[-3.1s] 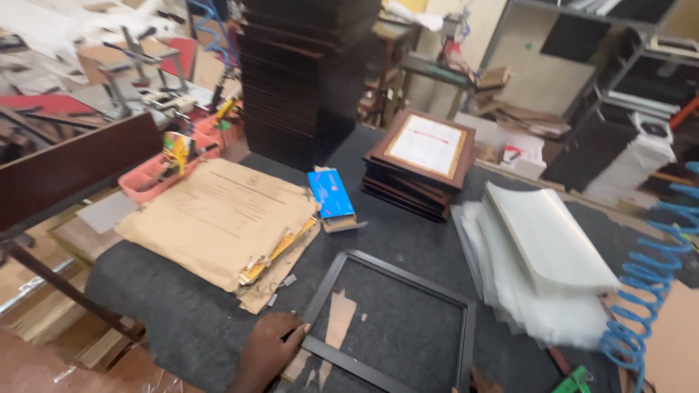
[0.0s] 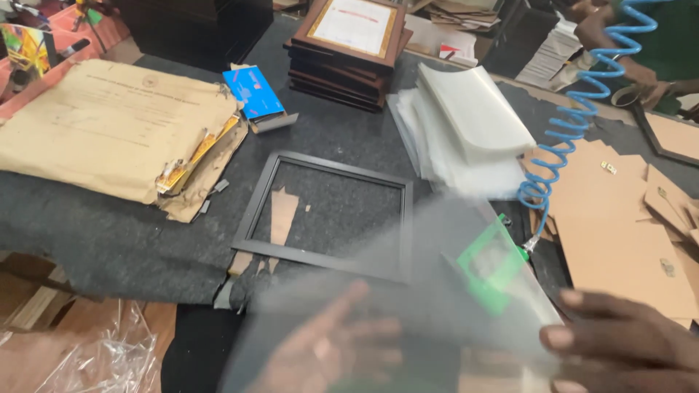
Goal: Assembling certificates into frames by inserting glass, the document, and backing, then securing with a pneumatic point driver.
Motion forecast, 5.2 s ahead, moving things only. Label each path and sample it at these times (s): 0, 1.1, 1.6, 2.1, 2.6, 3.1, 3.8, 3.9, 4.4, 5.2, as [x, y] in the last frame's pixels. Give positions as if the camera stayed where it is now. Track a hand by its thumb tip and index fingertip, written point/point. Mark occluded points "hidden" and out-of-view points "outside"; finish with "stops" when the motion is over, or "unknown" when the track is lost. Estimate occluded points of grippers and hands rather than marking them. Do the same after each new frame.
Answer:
clear plastic glazing sheet: [404, 311] [333, 301] [333, 294] [333, 286] [337, 291] [334, 292] [333, 294] [335, 294] [349, 267] [382, 210]
thin transparent protective film: hidden hidden hidden hidden hidden hidden hidden hidden [367, 279] [316, 210]
left hand: [326, 346]/[359, 290] [426, 332]/[422, 322] [409, 326]/[405, 324] [409, 323]/[403, 324] [400, 316]/[396, 315] [408, 310]/[397, 314] [404, 308]/[378, 317] [405, 308]/[376, 317] [388, 295]/[375, 284] [252, 264]/[252, 245]
right hand: [572, 382]/[562, 370] [436, 325]/[438, 296] [422, 332]/[423, 301] [420, 335]/[419, 305] [419, 327]/[417, 296] [420, 323]/[418, 296] [420, 319]/[416, 292] [421, 318]/[419, 290] [442, 295]/[439, 272] [562, 236]/[561, 227]

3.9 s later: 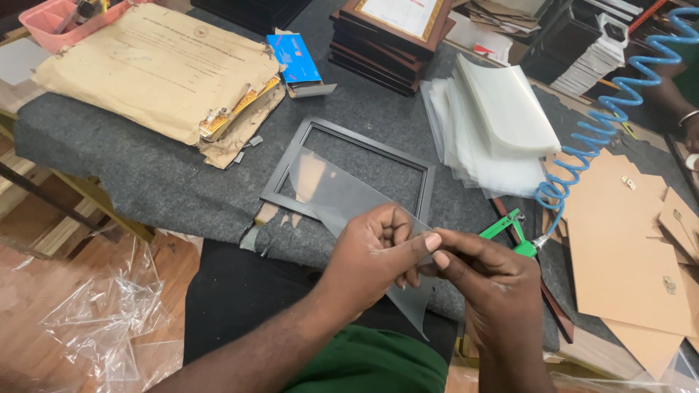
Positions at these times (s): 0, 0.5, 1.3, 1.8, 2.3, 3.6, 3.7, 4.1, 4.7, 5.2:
clear plastic glazing sheet: [366, 224] [380, 205] [409, 170] [414, 209] [482, 237] [428, 269] [434, 270] [432, 274] stops
thin transparent protective film: hidden [395, 217] [350, 156] [246, 206] [116, 268] hidden hidden hidden hidden hidden
left hand: [432, 238]/[402, 246] [416, 227]/[404, 220] [286, 196]/[288, 180] unknown
right hand: [442, 256]/[442, 233] [462, 241]/[462, 221] [583, 208]/[583, 199] [588, 216]/[596, 216] [557, 213]/[565, 210] [485, 245]/[496, 220] [490, 251]/[499, 226] [481, 265]/[490, 237] [484, 265]/[495, 236] [491, 261]/[497, 235]

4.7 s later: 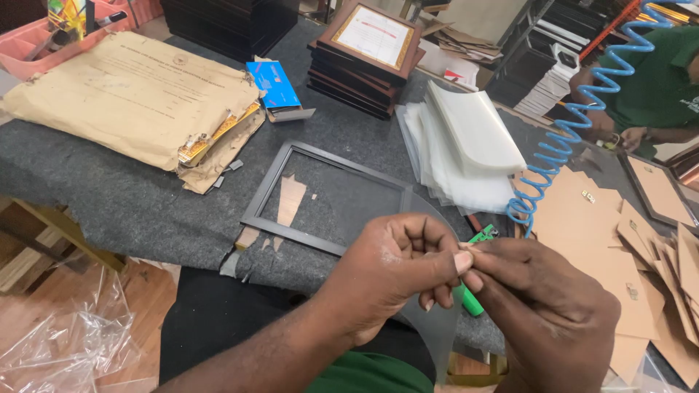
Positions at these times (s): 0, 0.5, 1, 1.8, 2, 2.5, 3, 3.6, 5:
clear plastic glazing sheet: [421, 286] [418, 287] [411, 281] [406, 276] [408, 277] [404, 278] [406, 278] [410, 279] [399, 270]
left hand: [461, 258]/[457, 262] [457, 251]/[451, 251] [463, 250]/[447, 246] [462, 250]/[453, 248] [463, 249]/[452, 244] [460, 249]/[452, 246] [462, 249]/[455, 243] [449, 243]/[444, 230] [444, 236]/[448, 235]
right hand: [472, 277]/[480, 249] [478, 273]/[481, 248] [467, 273]/[477, 246] [472, 268]/[479, 243] [469, 267]/[478, 242] [466, 268]/[474, 243] [472, 267]/[480, 244] [471, 266]/[477, 243] [464, 257]/[471, 219]

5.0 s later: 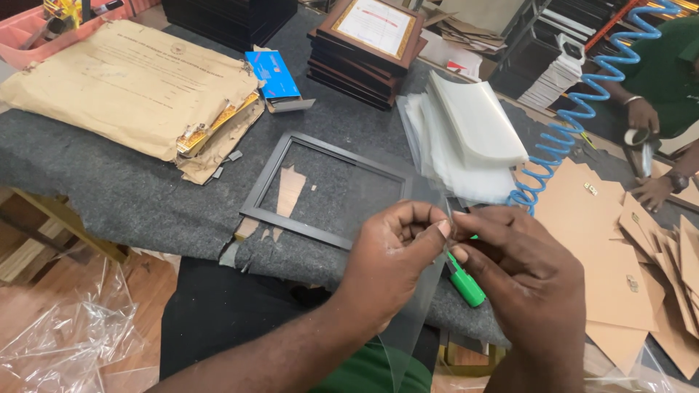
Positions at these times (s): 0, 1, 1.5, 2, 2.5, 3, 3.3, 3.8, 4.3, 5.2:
clear plastic glazing sheet: [399, 262] [388, 211] [385, 199] [365, 184] [331, 200] [333, 204] [331, 203] [330, 207] [333, 202] [341, 198]
thin transparent protective film: hidden [368, 202] [194, 245] [89, 253] [89, 253] [89, 253] hidden hidden hidden hidden
left hand: [444, 227]/[449, 226] [301, 228]/[318, 224] [62, 286]/[68, 289] unknown

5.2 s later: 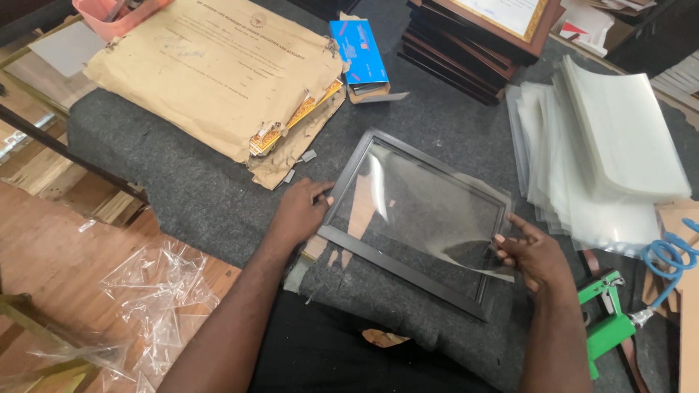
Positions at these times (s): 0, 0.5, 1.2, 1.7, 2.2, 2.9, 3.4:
left hand: [331, 199]/[333, 182] [331, 200]/[332, 184] [331, 199]/[333, 183] [332, 201]/[332, 183] [337, 207]/[331, 184] [339, 218]/[331, 184] [341, 216]/[331, 184]
right hand: [499, 239]/[507, 218] [493, 245]/[503, 222] [488, 246]/[499, 223] [488, 244]/[502, 224] [490, 244]/[504, 225] [490, 245]/[507, 231] [490, 248]/[507, 234]

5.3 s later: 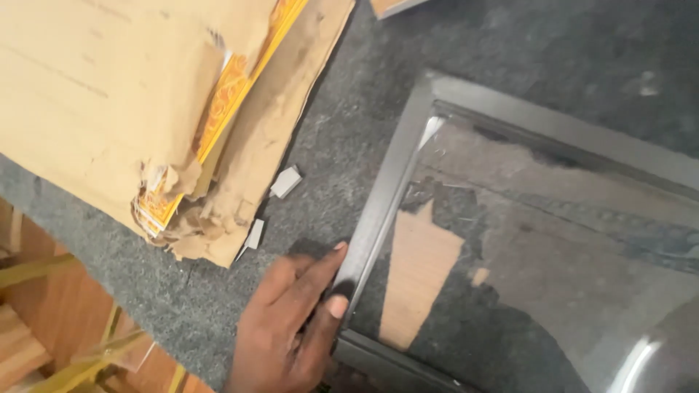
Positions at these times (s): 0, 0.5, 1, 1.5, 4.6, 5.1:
picture frame, black back and red-brown front: [568, 284] [569, 251] [569, 281] outside hidden hidden
clear plastic glazing sheet: [568, 284] [570, 251] [569, 280] outside hidden hidden
left hand: [347, 307]/[337, 254] [329, 301]/[344, 262] [307, 357]/[301, 308] outside unknown

